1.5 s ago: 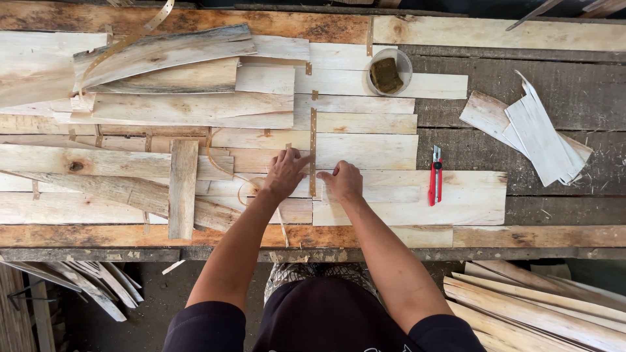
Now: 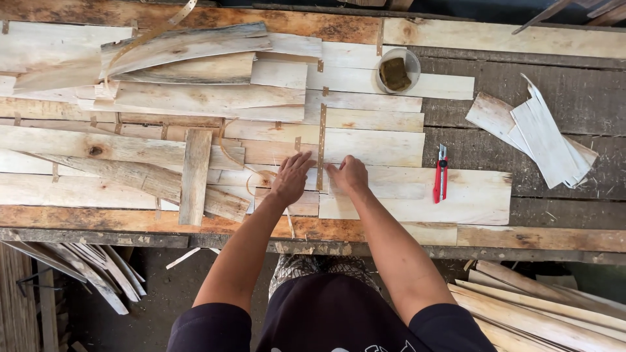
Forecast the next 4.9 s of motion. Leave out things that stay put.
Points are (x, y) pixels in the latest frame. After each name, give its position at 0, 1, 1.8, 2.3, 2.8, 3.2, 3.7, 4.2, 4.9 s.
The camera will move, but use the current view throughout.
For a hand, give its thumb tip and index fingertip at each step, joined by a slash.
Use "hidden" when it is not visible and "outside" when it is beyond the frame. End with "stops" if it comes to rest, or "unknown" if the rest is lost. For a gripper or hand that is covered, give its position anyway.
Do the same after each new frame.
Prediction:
left hand: (303, 177)/(313, 162) (303, 178)/(313, 162) (304, 179)/(313, 165) (306, 177)/(312, 161) (306, 177)/(311, 162) (310, 163)/(312, 143) (313, 158)/(313, 136) stops
right hand: (324, 165)/(343, 171) (317, 159)/(342, 169) (313, 147)/(339, 159) (315, 140)/(336, 163) (320, 129)/(338, 143) (317, 131)/(335, 138) (316, 123)/(335, 135) (315, 117)/(332, 133) (316, 117)/(334, 132)

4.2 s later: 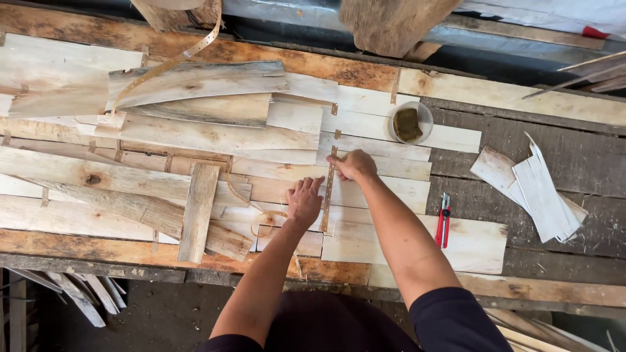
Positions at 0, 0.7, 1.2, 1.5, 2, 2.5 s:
left hand: (322, 197)/(323, 175) (322, 197)/(323, 175) (323, 196)/(323, 174) (323, 195)/(324, 174) (318, 203)/(314, 194) (326, 228)/(318, 233)
right hand: (326, 158)/(342, 174) (327, 158)/(344, 173) (332, 142)/(342, 169) (332, 157)/(345, 176) (333, 207)/(338, 210) (330, 209)/(336, 209)

